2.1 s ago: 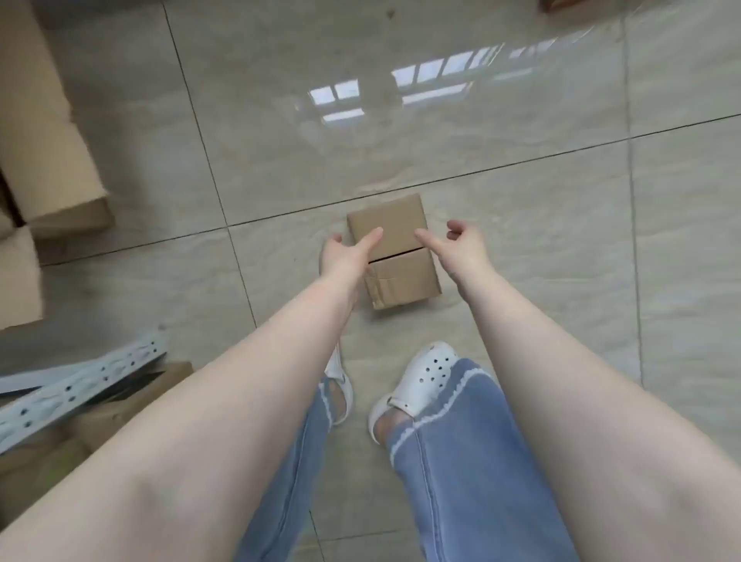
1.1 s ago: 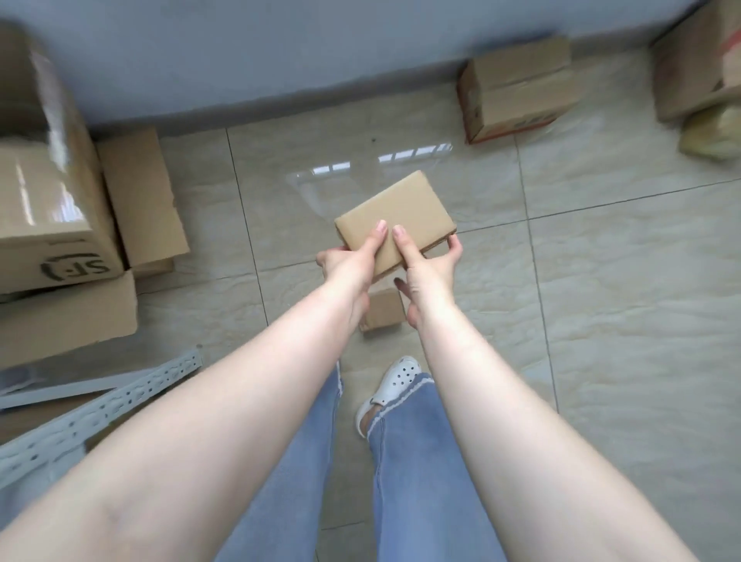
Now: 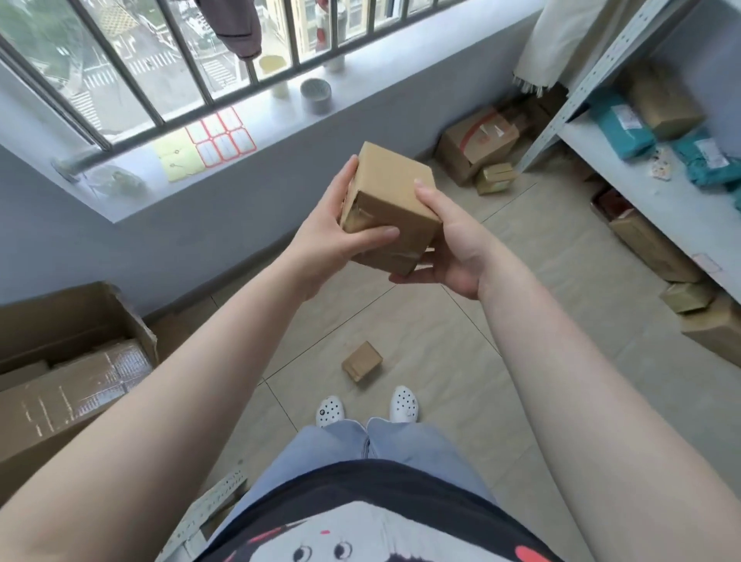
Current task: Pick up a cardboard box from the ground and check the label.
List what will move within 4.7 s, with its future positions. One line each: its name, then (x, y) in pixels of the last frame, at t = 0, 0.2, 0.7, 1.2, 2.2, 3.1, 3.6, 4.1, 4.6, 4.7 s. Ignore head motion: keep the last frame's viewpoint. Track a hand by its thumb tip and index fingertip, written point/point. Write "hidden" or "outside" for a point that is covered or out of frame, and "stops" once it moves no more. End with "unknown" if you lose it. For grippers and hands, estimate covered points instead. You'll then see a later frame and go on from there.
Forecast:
small cardboard box with postal label: (390, 209) (394, 216) (411, 208) (402, 212) (406, 187) (407, 168) (417, 187) (431, 192) (524, 212) (552, 218)
left hand: (394, 238)/(357, 166) (398, 222)/(380, 190) (412, 224)/(395, 198) (415, 209)/(396, 175) (401, 191)/(391, 194) (414, 182)/(392, 179) (410, 203)/(409, 177) (425, 212)/(420, 183) (516, 229)/(507, 199) (545, 234)/(534, 204)
right hand: (412, 186)/(389, 212) (409, 191)/(420, 181) (426, 198)/(415, 200) (441, 161)/(401, 195) (430, 188)/(448, 191) (416, 194)/(412, 199) (420, 206)/(443, 185) (432, 210)/(451, 187) (523, 231)/(540, 213) (554, 237)/(567, 220)

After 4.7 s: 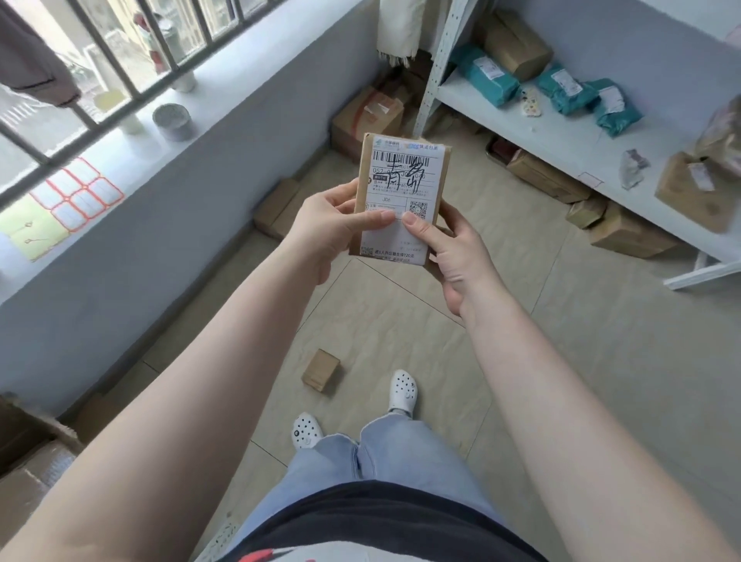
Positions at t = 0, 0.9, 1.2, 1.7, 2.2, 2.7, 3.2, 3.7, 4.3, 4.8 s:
small cardboard box with postal label: (398, 199) (541, 113) (588, 24) outside outside outside outside outside outside outside
left hand: (394, 217)/(383, 189) (552, 111)/(535, 102) (594, 18)/(585, 10) outside outside outside outside outside outside outside
right hand: (404, 217)/(419, 194) (555, 114)/(554, 111) (599, 21)/(602, 17) outside outside outside outside outside outside outside

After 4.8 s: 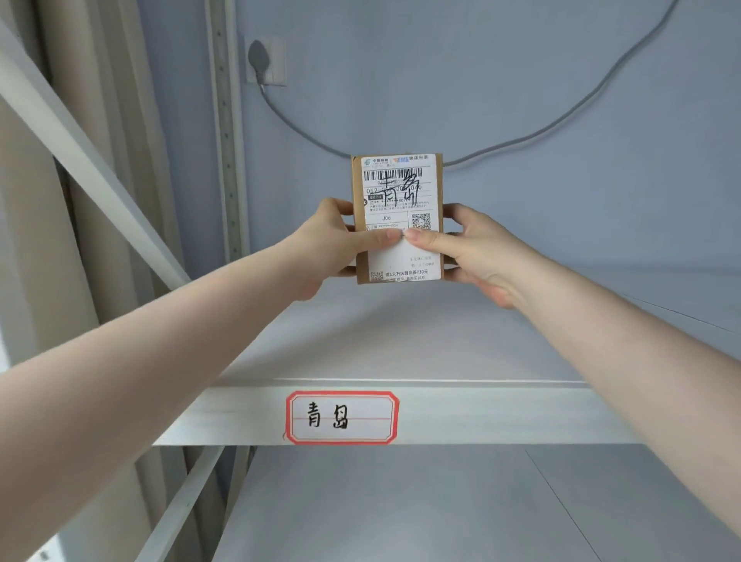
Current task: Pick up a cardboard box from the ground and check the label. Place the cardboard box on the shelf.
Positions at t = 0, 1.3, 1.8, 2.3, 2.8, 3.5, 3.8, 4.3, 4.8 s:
small cardboard box with postal label: (397, 218) (386, 261) (384, 258) (384, 258) (385, 257) (412, 295) (446, 342) hidden hidden
left hand: (399, 234)/(364, 215) (388, 254)/(367, 263) (391, 254)/(363, 270) (388, 253)/(362, 269) (390, 245)/(353, 250) (284, 213)/(281, 215) outside unknown
right hand: (404, 235)/(415, 215) (390, 258)/(395, 264) (385, 252)/(403, 269) (387, 252)/(403, 270) (388, 249)/(416, 254) (331, 230)/(339, 236) (94, 417)/(113, 434) unknown

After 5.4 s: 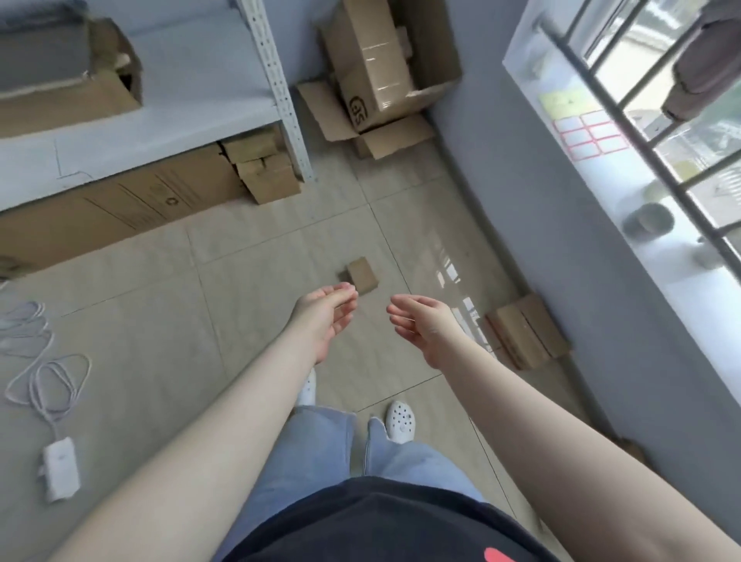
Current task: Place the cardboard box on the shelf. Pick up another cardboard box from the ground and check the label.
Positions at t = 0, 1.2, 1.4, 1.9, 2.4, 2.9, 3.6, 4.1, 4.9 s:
small worn cardboard box with scribbled label: (361, 276) (361, 276) (361, 276) (361, 276) (361, 276) (361, 276) (379, 266) (422, 206) (477, 64)
left hand: (354, 289)/(349, 286) (289, 87)/(289, 75) (329, 84)/(331, 73) (389, 131)/(386, 127) (375, 218)/(376, 219) (366, 265)/(374, 261) (381, 255)/(389, 253) (423, 183)/(432, 195) (478, 1)/(510, 78)
right hand: (389, 298)/(391, 301) (324, 119)/(324, 123) (356, 121)/(355, 124) (378, 162)/(376, 163) (356, 240)/(347, 257) (355, 270)/(343, 283) (376, 261)/(374, 262) (412, 192)/(412, 217) (473, 15)/(502, 89)

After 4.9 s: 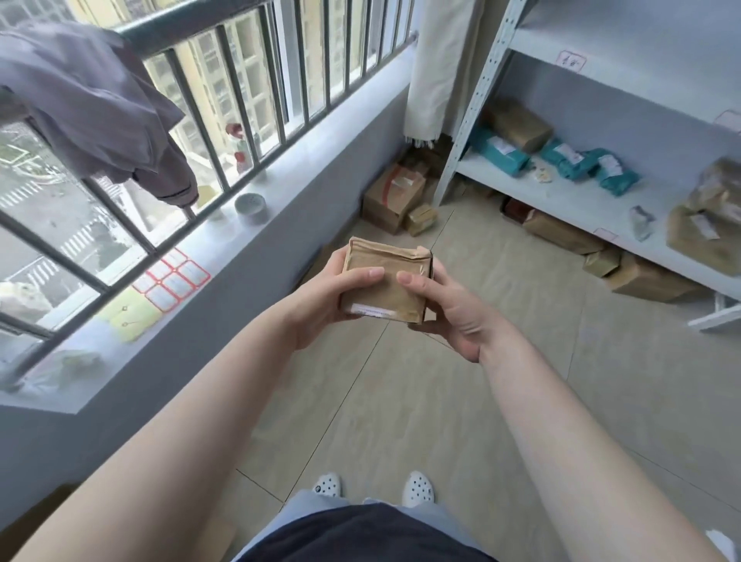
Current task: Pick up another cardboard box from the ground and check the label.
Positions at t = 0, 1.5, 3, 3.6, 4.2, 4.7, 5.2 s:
small worn cardboard box with scribbled label: (386, 282) (372, 259) (444, 324) (581, 360) (610, 251) (611, 173) (621, 115)
left hand: (385, 278)/(377, 254) (358, 271)/(325, 233) (431, 341)/(425, 305) (585, 378)/(565, 338) (615, 256)/(600, 234) (616, 174)/(597, 163) (626, 115)/(615, 108)
right hand: (395, 278)/(400, 251) (384, 262)/(431, 237) (439, 347)/(467, 314) (591, 383)/(601, 356) (616, 265)/(623, 253) (616, 182)/(622, 175) (627, 123)/(633, 116)

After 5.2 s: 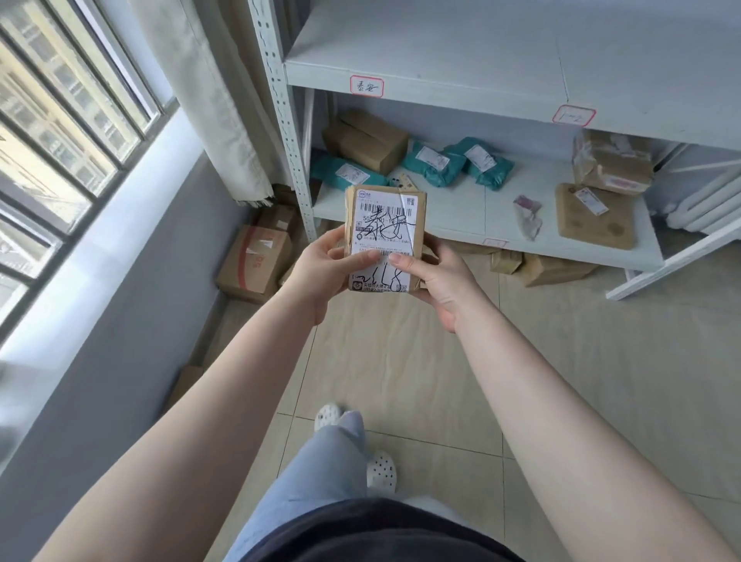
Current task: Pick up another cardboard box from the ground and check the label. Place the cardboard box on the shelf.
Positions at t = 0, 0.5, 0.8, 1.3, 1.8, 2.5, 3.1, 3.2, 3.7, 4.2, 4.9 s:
small worn cardboard box with scribbled label: (384, 239) (385, 127) (394, 90) (413, 31) outside outside outside outside outside stops
left hand: (380, 253)/(372, 229) (378, 135)/(372, 123) (386, 95)/(378, 85) (408, 37)/(397, 33) outside outside/(419, 4) (426, 12)/outside (426, 13)/outside (432, 9)/outside (434, 6)/outside (435, 4)/outside
right hand: (390, 258)/(404, 231) (382, 139)/(401, 128) (392, 103)/(406, 94) (415, 42)/(424, 36) outside outside (431, 17)/(441, 15) (433, 15)/(441, 12) (440, 12)/(445, 8) (442, 8)/(447, 5) (442, 7)/(451, 3)

